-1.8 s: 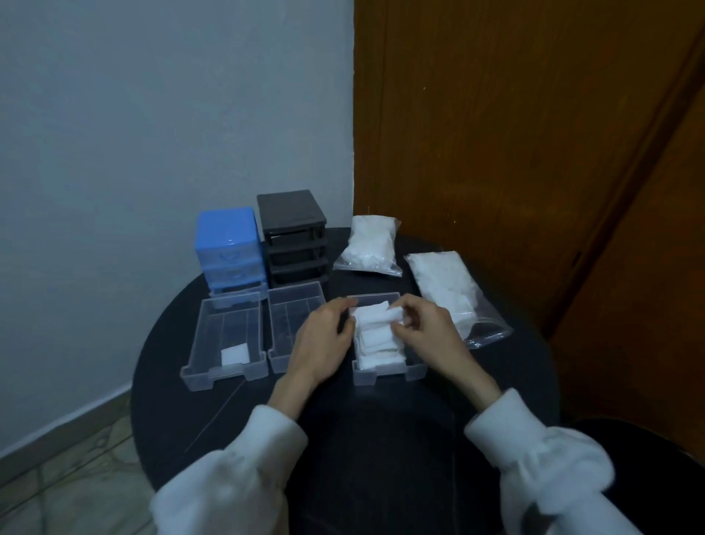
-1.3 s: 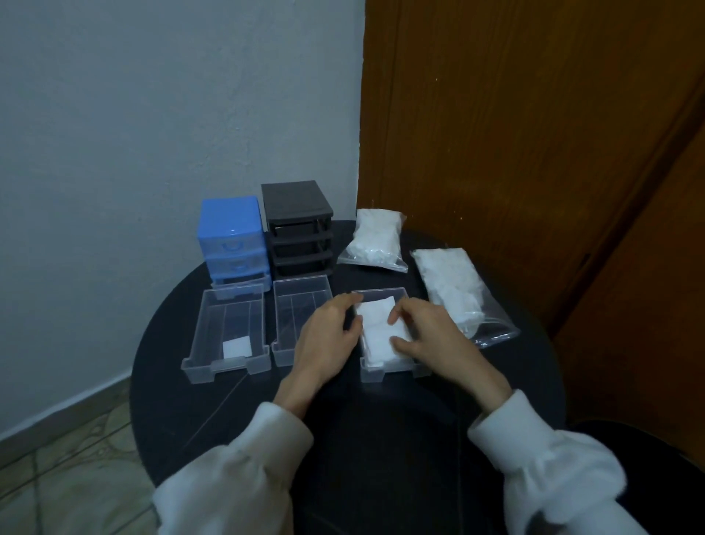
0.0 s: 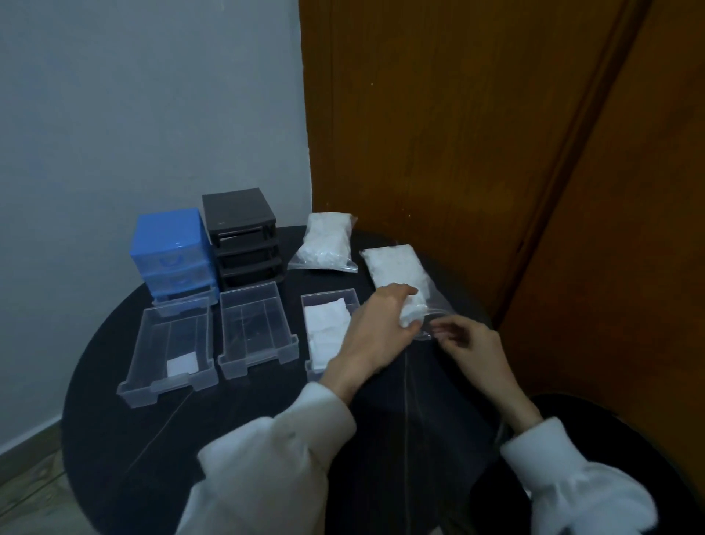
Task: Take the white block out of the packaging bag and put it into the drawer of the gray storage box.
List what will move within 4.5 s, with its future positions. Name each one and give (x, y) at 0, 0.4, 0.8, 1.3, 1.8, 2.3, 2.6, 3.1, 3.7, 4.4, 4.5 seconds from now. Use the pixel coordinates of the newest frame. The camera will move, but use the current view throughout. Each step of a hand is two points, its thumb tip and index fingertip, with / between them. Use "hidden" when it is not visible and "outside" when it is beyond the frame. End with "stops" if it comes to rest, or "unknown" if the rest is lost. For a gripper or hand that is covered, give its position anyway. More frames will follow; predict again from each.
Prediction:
white cotton pad: hidden (419, 313) (418, 315) (424, 317) (449, 327) (415, 310) (322, 305) (316, 314) (319, 313) stops
left hand: (418, 315)/(417, 283) (411, 303)/(412, 294) (413, 304)/(410, 294) (410, 309)/(410, 292) (414, 311)/(414, 290) (338, 307)/(345, 287) (307, 316)/(304, 291) (308, 317)/(304, 294) (308, 317)/(304, 294) (342, 303)/(345, 284) (375, 304)/(377, 283)
right hand: (442, 340)/(428, 327) (423, 323)/(424, 303) (424, 318)/(425, 301) (420, 323)/(425, 307) (459, 313)/(449, 308) (427, 291)/(426, 282) (340, 284)/(339, 276) (329, 302)/(327, 296) (314, 333)/(310, 302) (400, 308)/(394, 312) (418, 313)/(411, 315)

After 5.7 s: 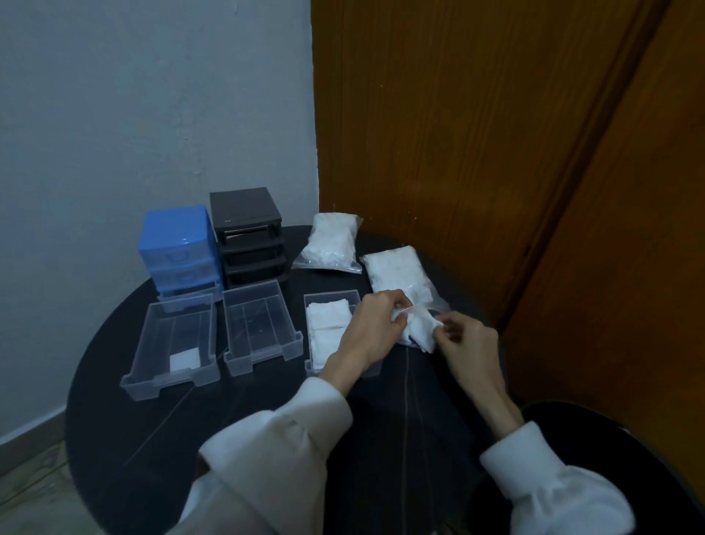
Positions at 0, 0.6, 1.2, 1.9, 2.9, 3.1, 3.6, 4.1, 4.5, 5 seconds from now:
clear zip bag of white pads: (402, 285) (404, 286) (390, 295) (390, 295) (390, 295) (390, 295) (407, 292) stops
white cotton pad: (422, 328) (429, 331) (365, 323) (323, 347) stops
white cotton pad: hidden hidden hidden hidden hidden hidden hidden (410, 329) (424, 338) (438, 323)
left hand: (401, 310)/(410, 302) (403, 312)/(413, 302) (307, 312)/(316, 294) (313, 335)/(310, 303) (313, 337)/(311, 305) (324, 330)/(325, 302) (408, 320)/(409, 292) (397, 312)/(405, 300) (400, 313)/(406, 301) (402, 318)/(405, 296)
right hand: (438, 325)/(430, 315) (440, 320)/(435, 317) (384, 305)/(377, 295) (342, 333)/(337, 319) (342, 363)/(324, 326) (398, 343)/(378, 335) (414, 345)/(415, 316) (413, 331)/(410, 317) (435, 339)/(427, 329) (445, 309)/(437, 308)

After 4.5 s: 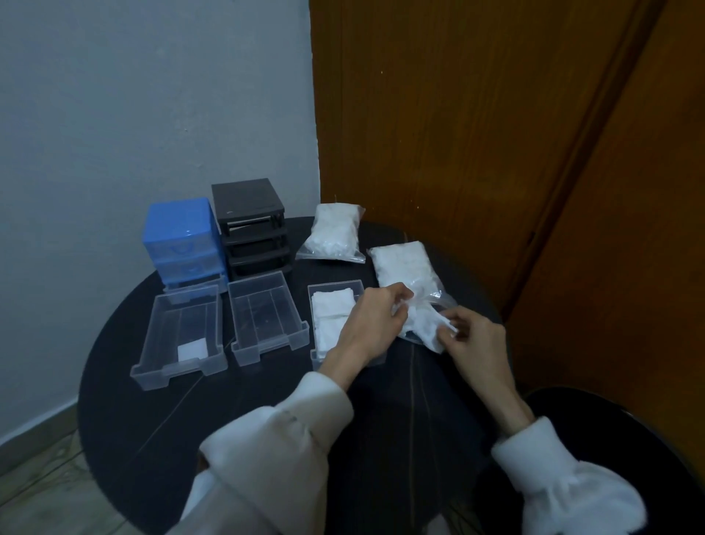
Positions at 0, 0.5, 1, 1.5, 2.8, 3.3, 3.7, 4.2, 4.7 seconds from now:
white cotton pad: (428, 324) (443, 309) (350, 286) (340, 298) stops
left hand: (404, 301)/(410, 289) (406, 306)/(409, 284) (313, 294)/(318, 276) (313, 304)/(322, 294) (316, 304)/(315, 296) (314, 301)/(315, 284) (329, 294)/(333, 269) (404, 312)/(411, 288) (411, 320)/(410, 291)
right hand: (440, 326)/(431, 316) (449, 295)/(442, 294) (358, 275)/(356, 262) (348, 284)/(348, 275) (345, 281)/(343, 278) (328, 314)/(322, 292) (374, 308)/(359, 308) (423, 336)/(417, 311) (421, 322)/(414, 306)

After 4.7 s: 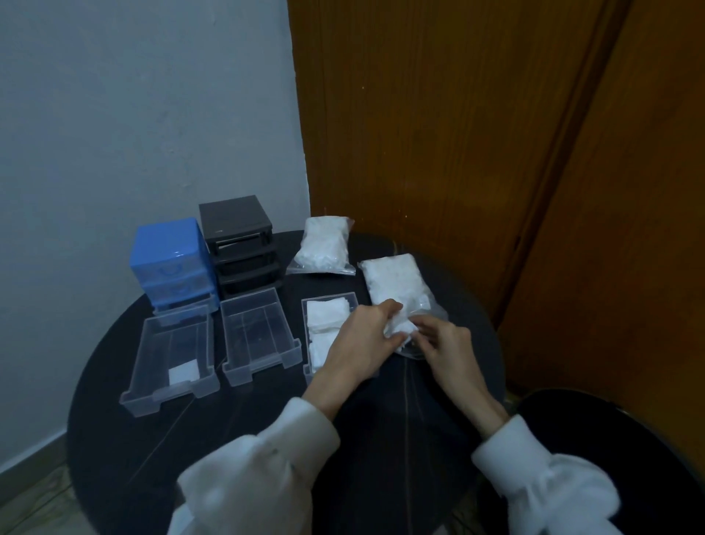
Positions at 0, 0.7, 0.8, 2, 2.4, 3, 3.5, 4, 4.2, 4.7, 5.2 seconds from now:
clear zip bag of white pads: (401, 291) (402, 293) (402, 293) (389, 300) stops
white cotton pad: (405, 329) (416, 329) (421, 329) (386, 322) (339, 334) (333, 343) (332, 342) (353, 294) (325, 294) (316, 312) (329, 312)
white cotton pad: hidden (411, 338) (415, 338) (366, 333) (311, 345) (303, 355) (311, 353) stops
left hand: (402, 330)/(401, 301) (394, 324)/(399, 298) (395, 324)/(400, 298) (322, 311)/(333, 288) (306, 330)/(309, 306) (305, 326)/(308, 308) (318, 340)/(307, 306) (318, 340)/(307, 306) (314, 332)/(307, 307) (286, 330)/(304, 306) (290, 326)/(292, 297)
right hand: (412, 331)/(405, 316) (421, 333)/(422, 322) (429, 333)/(427, 325) (400, 310)/(396, 298) (353, 321)/(354, 313) (323, 336)/(332, 325) (335, 341)/(335, 338) (354, 294)/(349, 294) (330, 295)/(327, 284) (316, 308)/(314, 284) (310, 336)/(314, 303)

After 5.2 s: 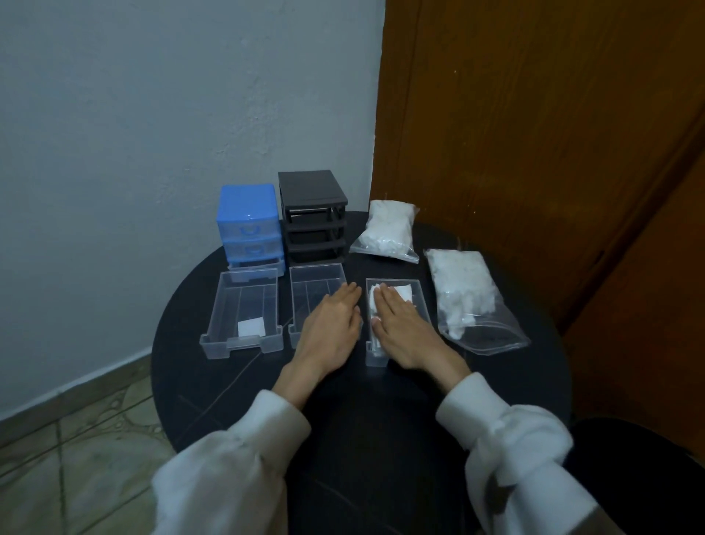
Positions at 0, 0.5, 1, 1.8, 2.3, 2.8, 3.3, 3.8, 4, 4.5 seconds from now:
white cotton pad: hidden hidden hidden (470, 329) (508, 323) (451, 290) (434, 287) (423, 282) (410, 279) (394, 293)
white cotton pad: hidden hidden hidden (464, 332) (497, 331) (448, 285) (425, 296) (383, 273) (355, 271) (346, 275)
left hand: (355, 302)/(359, 275) (356, 298)/(364, 273) (463, 317)/(464, 285) (458, 308)/(470, 287) (461, 312)/(473, 286) (447, 283)/(446, 280) (424, 291)/(429, 291) (375, 275)/(378, 270) (342, 272)/(344, 270) (339, 279)/(343, 268)
right hand: (371, 315)/(377, 284) (386, 291)/(384, 269) (492, 334)/(481, 333) (466, 326)/(467, 316) (510, 315)/(508, 310) (451, 297)/(448, 286) (441, 274)/(432, 292) (437, 279)/(445, 269) (428, 279)/(426, 269) (408, 285)/(412, 271)

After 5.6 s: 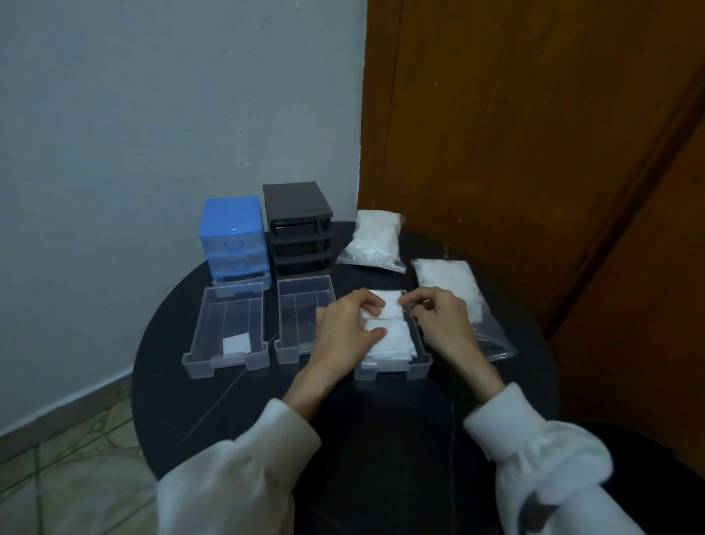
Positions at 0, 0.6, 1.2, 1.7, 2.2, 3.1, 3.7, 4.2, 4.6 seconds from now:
clear zip bag of white pads: (459, 299) (458, 298) (462, 302) (466, 307) (507, 303) (489, 329) (487, 328) (482, 316) (476, 320)
clear plastic drawer with white pads: (391, 336) (392, 333) (391, 321) (379, 298) stops
left hand: (387, 326)/(385, 303) (414, 310)/(396, 281) (412, 304)/(395, 277) (404, 284)/(390, 254) (472, 304)/(467, 281) (457, 324)/(458, 320) (452, 328)/(459, 320) (451, 311)/(453, 284) (445, 314)/(445, 306)
right hand: (417, 300)/(400, 298) (436, 309)/(440, 278) (449, 304)/(447, 279) (452, 317)/(477, 281) (482, 311)/(511, 280) (487, 329)/(476, 322) (484, 333)/(478, 321) (487, 323)/(486, 297) (491, 319)/(484, 304)

